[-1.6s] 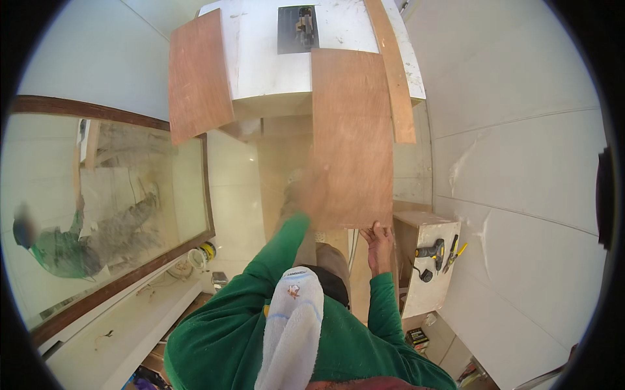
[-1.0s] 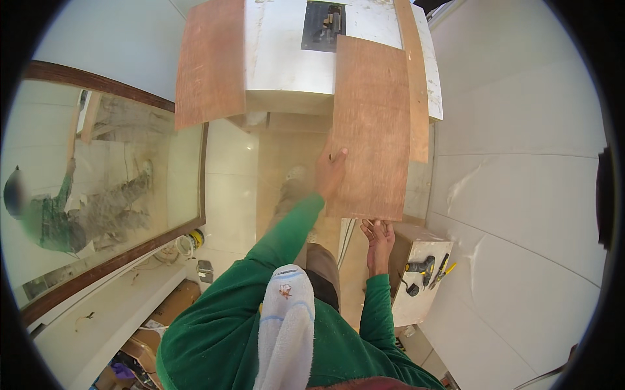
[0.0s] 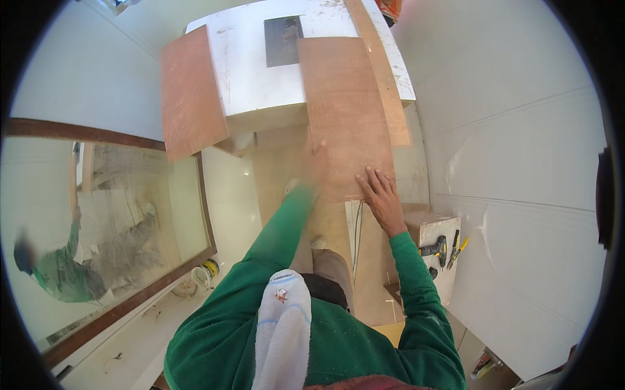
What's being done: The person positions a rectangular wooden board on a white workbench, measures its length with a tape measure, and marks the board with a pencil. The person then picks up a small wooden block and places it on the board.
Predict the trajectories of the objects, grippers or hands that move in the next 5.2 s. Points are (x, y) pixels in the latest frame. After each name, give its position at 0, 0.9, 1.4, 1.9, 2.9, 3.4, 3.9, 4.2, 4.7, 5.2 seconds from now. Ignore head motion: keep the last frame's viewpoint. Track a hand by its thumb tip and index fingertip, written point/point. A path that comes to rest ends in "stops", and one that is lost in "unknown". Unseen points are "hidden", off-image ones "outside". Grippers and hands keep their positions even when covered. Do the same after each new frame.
rectangular reddish plywood board: (347, 115) (339, 85) (341, 83) (340, 80) (335, 65) (333, 61) (328, 42) (324, 34) (321, 24) (319, 19)
left hand: (326, 143)/(314, 130) (325, 135)/(314, 124) (326, 135)/(325, 137) (325, 131)/(325, 135) (321, 113)/(317, 117) (353, 134)/(359, 118) (346, 101)/(353, 87) (341, 81)/(348, 69) (338, 60)/(343, 49) (335, 58)/(342, 45)
right hand: (367, 199)/(360, 175) (362, 162)/(355, 135) (358, 161)/(354, 136) (355, 159)/(352, 129) (338, 102)/(337, 80) (341, 89)/(342, 69) (334, 63)/(335, 46) (330, 48)/(331, 31) (326, 31)/(325, 17) (336, 20)/(344, 17)

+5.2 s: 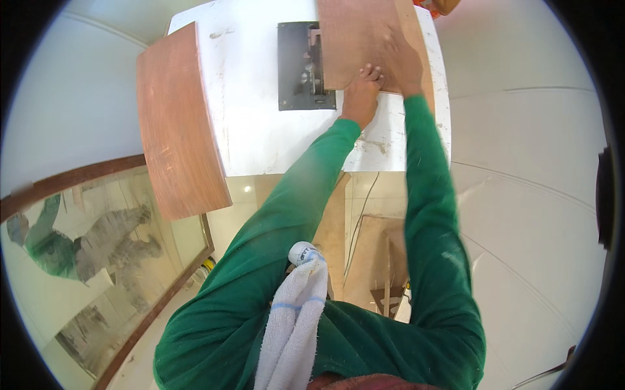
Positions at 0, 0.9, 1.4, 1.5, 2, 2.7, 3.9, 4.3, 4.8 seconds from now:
rectangular reddish plywood board: (357, 31) (362, 19) (357, 17) (358, 14) (253, 32) (178, 127) (178, 141) stops
left hand: (369, 93)/(382, 77) (313, 1)/outside (307, 3)/(304, 4) (306, 2)/(304, 0) (199, 27)/(202, 20) (153, 180)/(160, 165) (183, 213)/(173, 194) (178, 207)/(173, 199) (179, 209)/(175, 201)
right hand: (383, 40)/(391, 33) (387, 80)/(384, 86) (390, 44)/(390, 47) (390, 37)/(396, 38) (299, 132)/(310, 110) (210, 201)/(221, 182) (238, 195)/(238, 186) (239, 190)/(240, 180) (241, 191)/(243, 181)

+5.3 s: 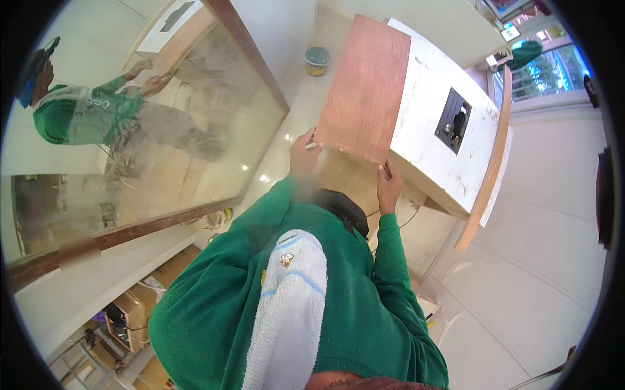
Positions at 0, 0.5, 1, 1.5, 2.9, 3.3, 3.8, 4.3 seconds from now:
rectangular reddish plywood board: (365, 90) (364, 87) (369, 89) (369, 90) (427, 99) (430, 139) (401, 124) (400, 120)
left hand: (322, 142)/(313, 129) (340, 63)/(329, 58) (353, 50)/(348, 44) (352, 55)/(348, 50) (335, 105)/(326, 100) (315, 120)/(313, 107) (293, 104)/(293, 86) (291, 104)/(291, 86)
right hand: (379, 166)/(386, 158) (411, 104)/(420, 98) (406, 71)/(413, 70) (403, 72)/(413, 70) (445, 127)/(447, 122) (440, 182)/(444, 176) (406, 169)/(419, 165) (406, 164)/(417, 158)

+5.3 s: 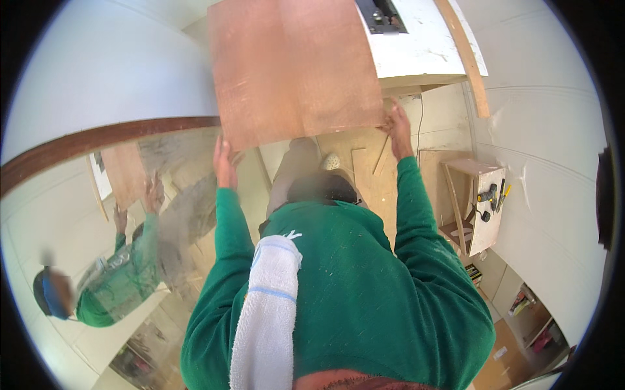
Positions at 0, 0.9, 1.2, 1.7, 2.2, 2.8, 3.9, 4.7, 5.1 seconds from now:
rectangular reddish plywood board: (332, 58) (306, 49) (267, 73) (239, 90) (244, 76) (249, 83) (245, 78) (303, 86) outside
rectangular reddish plywood board: (254, 70) (316, 55) (338, 51) (311, 48) (314, 47) (330, 79) (321, 48) (362, 22) outside
left hand: (226, 141)/(221, 136) (268, 116)/(265, 105) (222, 85)/(235, 83) (210, 110)/(214, 108) (217, 97)/(222, 97) (221, 93)/(222, 90) (232, 99)/(225, 95) (304, 122)/(312, 127) (395, 71)/(414, 87)
right hand: (392, 106)/(392, 99) (348, 120)/(346, 107) (304, 136)/(299, 128) (347, 109)/(341, 109) (343, 108)/(338, 107) (314, 134)/(315, 128) (320, 119)/(322, 118) (431, 86)/(422, 103) unknown

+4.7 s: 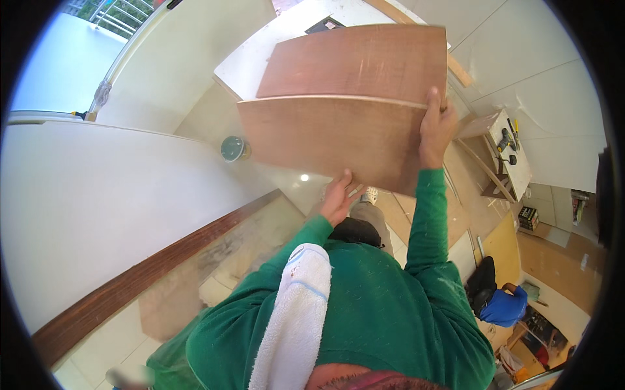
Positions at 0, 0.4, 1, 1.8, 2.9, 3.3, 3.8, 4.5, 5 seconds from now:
rectangular reddish plywood board: (337, 139) (356, 61) (399, 58) (400, 39) (409, 25) (393, 29) (323, 56) (322, 84) (321, 82)
rectangular reddish plywood board: (356, 64) outside (278, 8) (270, 43) (283, 25) (256, 31) (248, 95) (273, 125) (273, 123)
left hand: (349, 169)/(354, 169) (420, 100)/(430, 102) outside outside outside (197, 61)/(181, 55) (203, 119)/(213, 128) (240, 136)/(247, 144) (247, 137)/(245, 142)

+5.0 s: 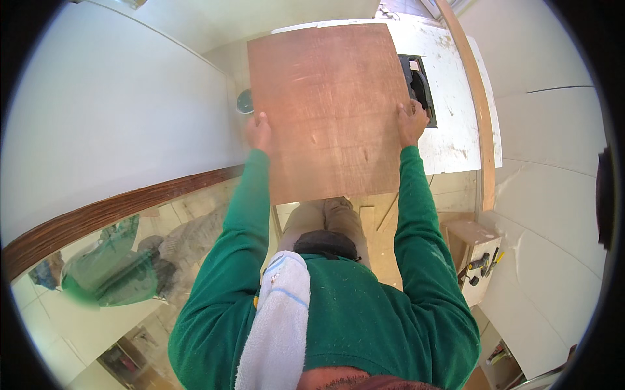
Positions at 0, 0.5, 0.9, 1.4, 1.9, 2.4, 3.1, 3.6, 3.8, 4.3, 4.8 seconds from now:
rectangular reddish plywood board: (363, 109) (377, 135) (375, 144) (376, 143) (376, 142) (371, 111) (373, 107) (376, 137) (376, 141) (378, 115) (371, 104)
rectangular reddish plywood board: (293, 117) (300, 135) (298, 139) (298, 135) (298, 135) (295, 119) (296, 114) (301, 133) (300, 137) (298, 120) (296, 114)
left hand: (262, 113)/(259, 114) (273, 135)/(259, 118) (274, 138)/(258, 119) (276, 138)/(258, 118) (275, 136)/(258, 118) (275, 136)/(262, 119) (276, 137)/(261, 122) (277, 133)/(261, 116) (277, 133)/(261, 116) (339, 124)/(341, 100) (257, 85)/(252, 82)
right hand: (402, 106)/(413, 102) (395, 189)/(408, 190) (374, 183)/(383, 185) (375, 180)/(384, 182) (375, 180)/(384, 183) (377, 183)/(386, 183) (377, 186)/(390, 180) (374, 183)/(383, 182) (362, 186)/(369, 183) (357, 181)/(366, 163) (377, 104)/(400, 91)

